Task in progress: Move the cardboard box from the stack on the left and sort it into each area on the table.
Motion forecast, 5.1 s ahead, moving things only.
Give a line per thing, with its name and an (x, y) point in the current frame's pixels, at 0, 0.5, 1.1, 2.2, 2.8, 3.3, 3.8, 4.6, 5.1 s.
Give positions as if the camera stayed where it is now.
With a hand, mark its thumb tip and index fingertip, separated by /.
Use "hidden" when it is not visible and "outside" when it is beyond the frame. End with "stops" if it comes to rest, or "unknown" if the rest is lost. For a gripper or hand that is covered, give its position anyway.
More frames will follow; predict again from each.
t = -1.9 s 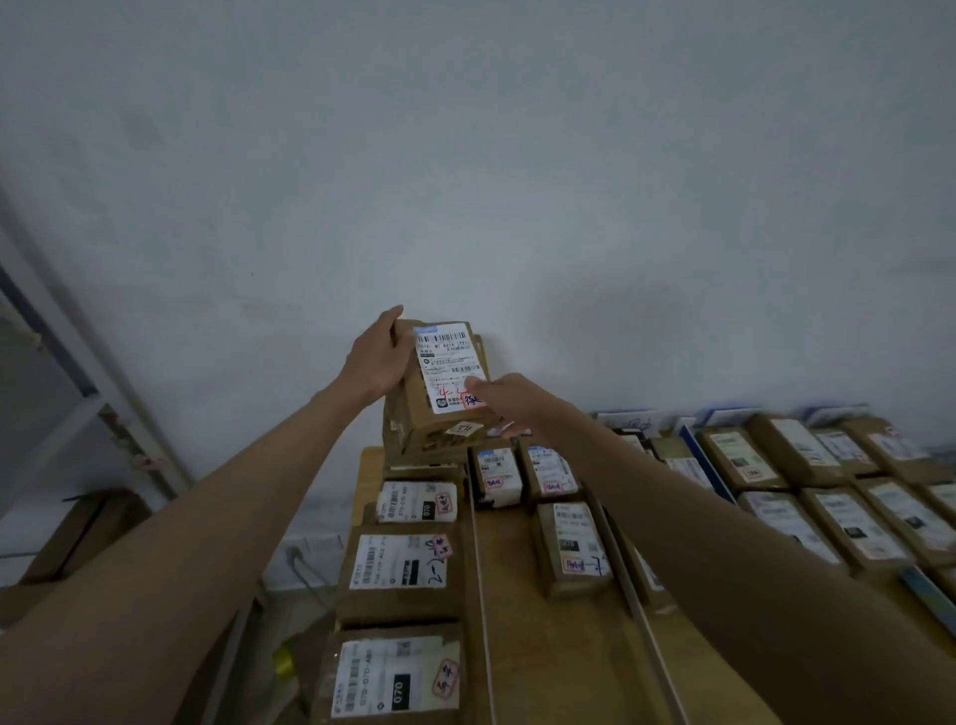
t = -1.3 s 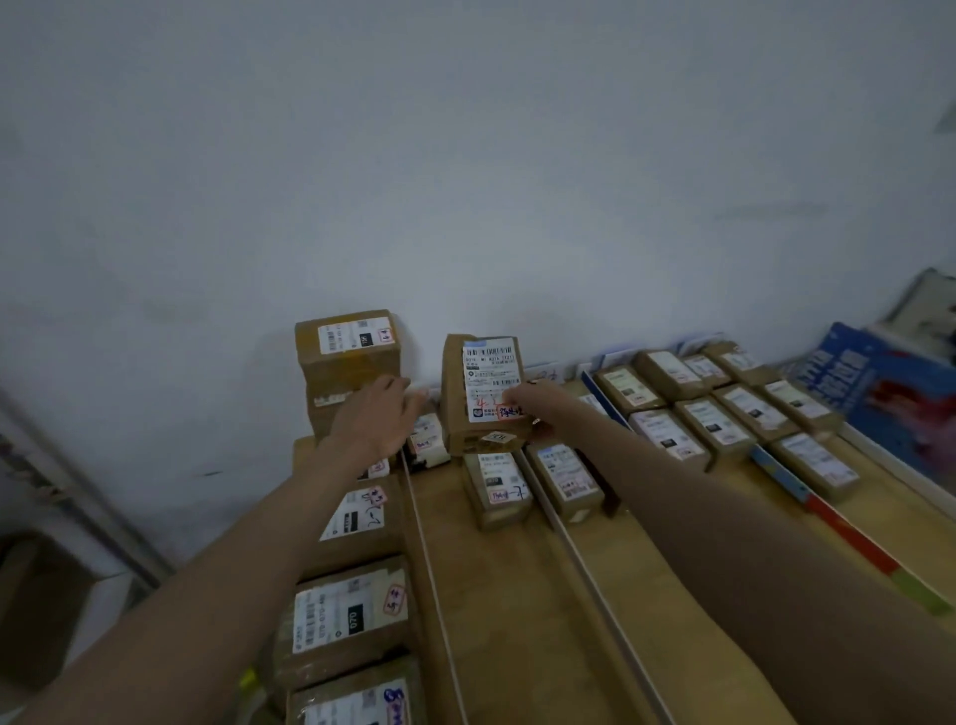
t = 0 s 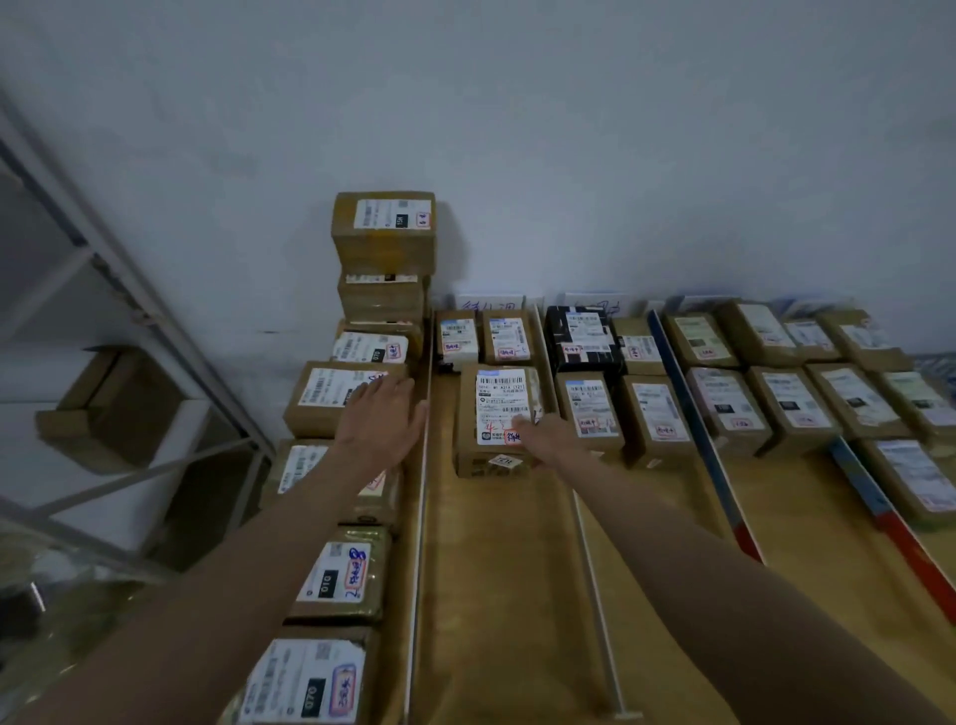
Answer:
brown cardboard box with white label and small corner sticker: (497, 419) (460, 392) (457, 400) stops
yellow-taped cardboard box with 15H label: (385, 230) (385, 230) (385, 230) (384, 227) (390, 253) (427, 305) (527, 361) outside outside
left hand: (423, 399)/(410, 388) (393, 348)/(387, 331) (377, 336)/(368, 321) (354, 225)/(340, 230) (354, 198)/(351, 200) (363, 275)/(360, 278) (451, 344)/(441, 319) (841, 541)/(802, 490) outside
right hand: (517, 413)/(524, 432) (471, 379)/(480, 395) (468, 383)/(486, 386) (420, 234)/(428, 234) (410, 243)/(422, 269) (445, 296)/(454, 318) (556, 351)/(560, 386) outside outside

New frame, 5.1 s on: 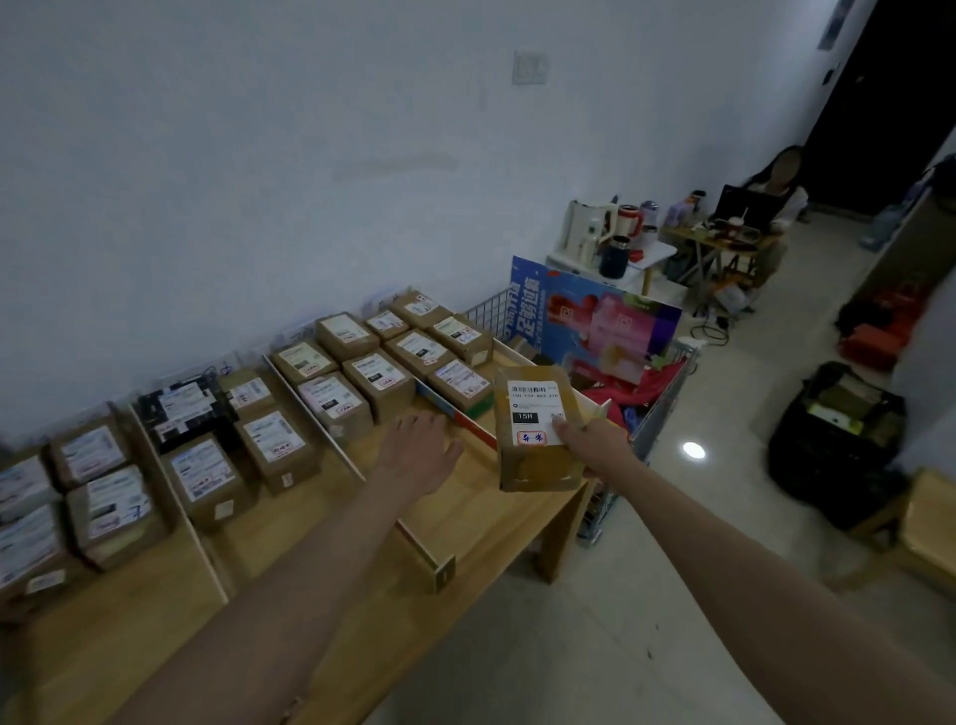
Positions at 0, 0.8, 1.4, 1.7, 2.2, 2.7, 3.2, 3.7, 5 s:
yellow-taped cardboard box with 15H label: (536, 428) (579, 363) (526, 355) (511, 358) (504, 361) stops
left hand: (460, 435)/(443, 424) (534, 365)/(518, 368) (488, 366)/(473, 369) (484, 371)/(470, 374) (484, 375)/(474, 379) (477, 366)/(464, 369) (411, 369)/(394, 380) (303, 521)/(263, 542) outside
right hand: (556, 416)/(570, 444) (594, 359)/(606, 381) (538, 349)/(549, 362) (522, 354)/(534, 367) (515, 361)/(527, 369) (514, 335)/(514, 338) (449, 327)/(436, 319) (363, 421)/(346, 403) outside

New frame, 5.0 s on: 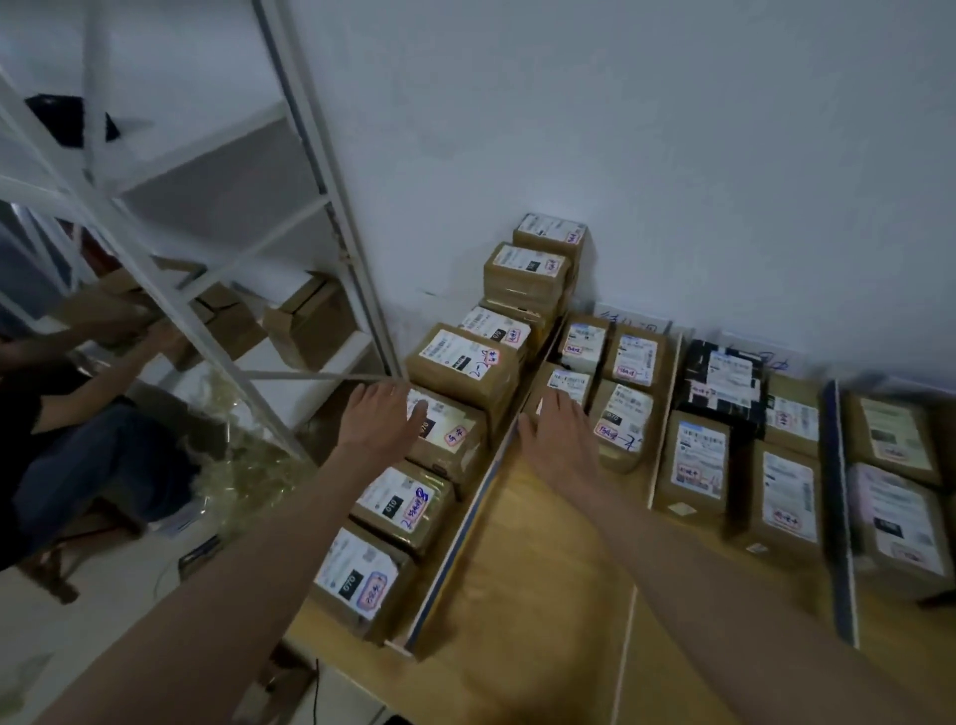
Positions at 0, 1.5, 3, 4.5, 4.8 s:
brown cardboard box marked 2-2: (463, 366) (447, 319) (787, 558) outside outside
left hand: (422, 399)/(407, 382) (419, 279)/(417, 280) (684, 491)/(686, 449) outside outside
right hand: (524, 412)/(541, 394) (483, 328)/(493, 340) (842, 599)/(842, 622) outside outside

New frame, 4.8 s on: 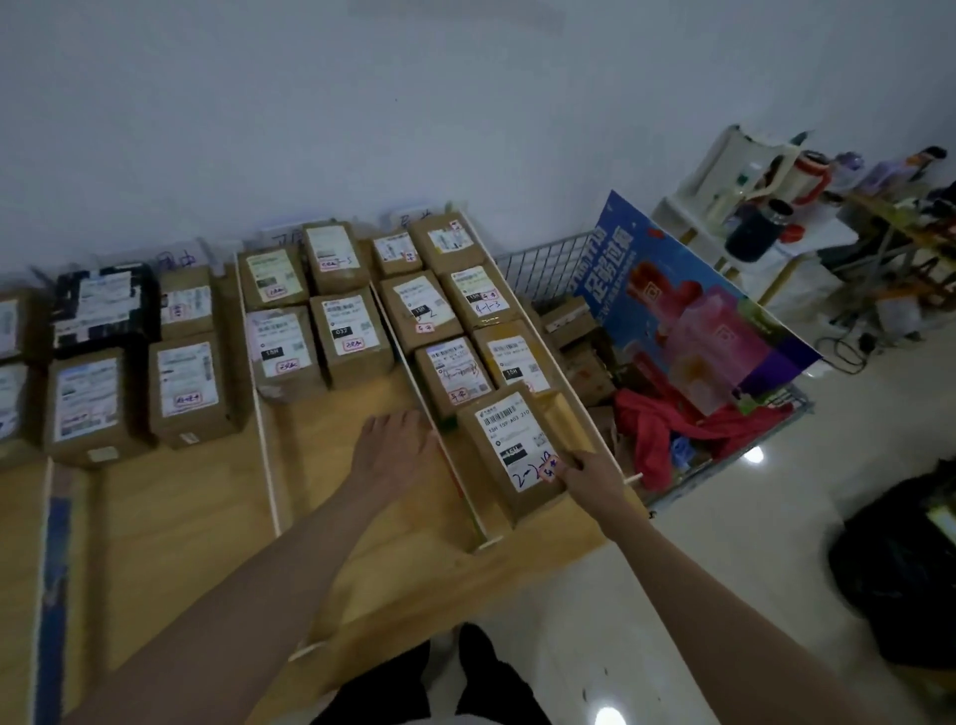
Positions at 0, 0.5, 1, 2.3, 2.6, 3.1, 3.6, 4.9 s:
brown cardboard box marked 2-2: (515, 448) (514, 464) (496, 457) stops
left hand: (432, 430)/(416, 431) (438, 454)/(416, 442) (434, 475)/(413, 466) (214, 465)/(190, 458) outside outside outside outside
right hand: (560, 461)/(561, 463) (559, 476)/(555, 467) (539, 471)/(538, 470) (350, 379)/(347, 351) (133, 483)/(142, 440) outside outside outside

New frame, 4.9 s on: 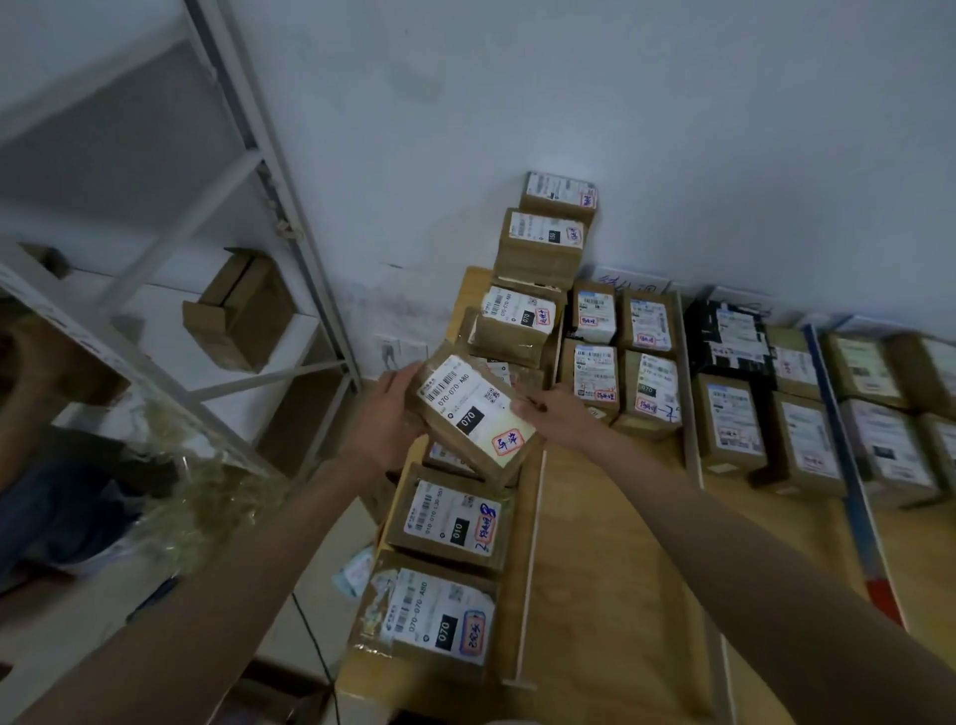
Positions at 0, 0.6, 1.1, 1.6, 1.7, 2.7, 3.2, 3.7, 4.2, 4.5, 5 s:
brown cardboard box with 070 label marked 4-4: (474, 414) (515, 404) (617, 449) (829, 575) (876, 603) outside outside outside outside outside outside
left hand: (431, 424)/(419, 361) (473, 380)/(469, 355) (547, 411)/(528, 415) (742, 521)/(702, 502) (787, 542)/(734, 525) outside outside outside outside stops
right hand: (514, 402)/(517, 402) (552, 414)/(561, 448) (656, 468)/(653, 500) (889, 615)/(863, 643) (936, 647)/(910, 679) outside outside outside outside outside outside

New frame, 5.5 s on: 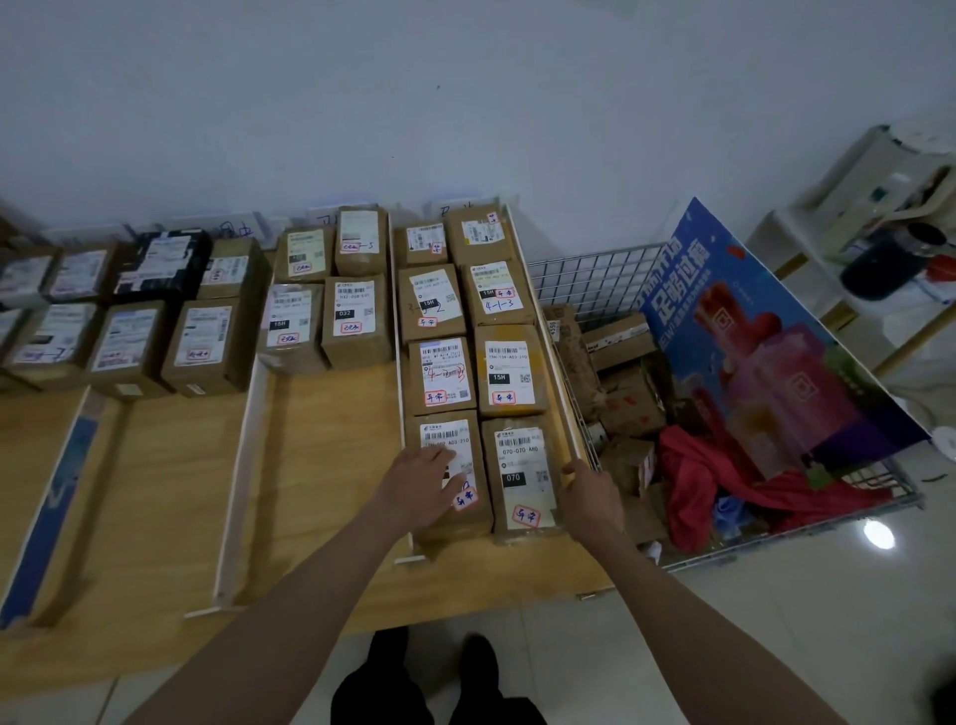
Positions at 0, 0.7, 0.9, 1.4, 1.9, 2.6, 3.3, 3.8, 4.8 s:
left hand: (461, 471)/(453, 448) (234, 394)/(227, 381) (71, 441)/(67, 422) outside outside outside outside outside outside
right hand: (565, 491)/(567, 469) (364, 365)/(375, 339) (221, 389)/(235, 352) outside outside outside outside outside outside

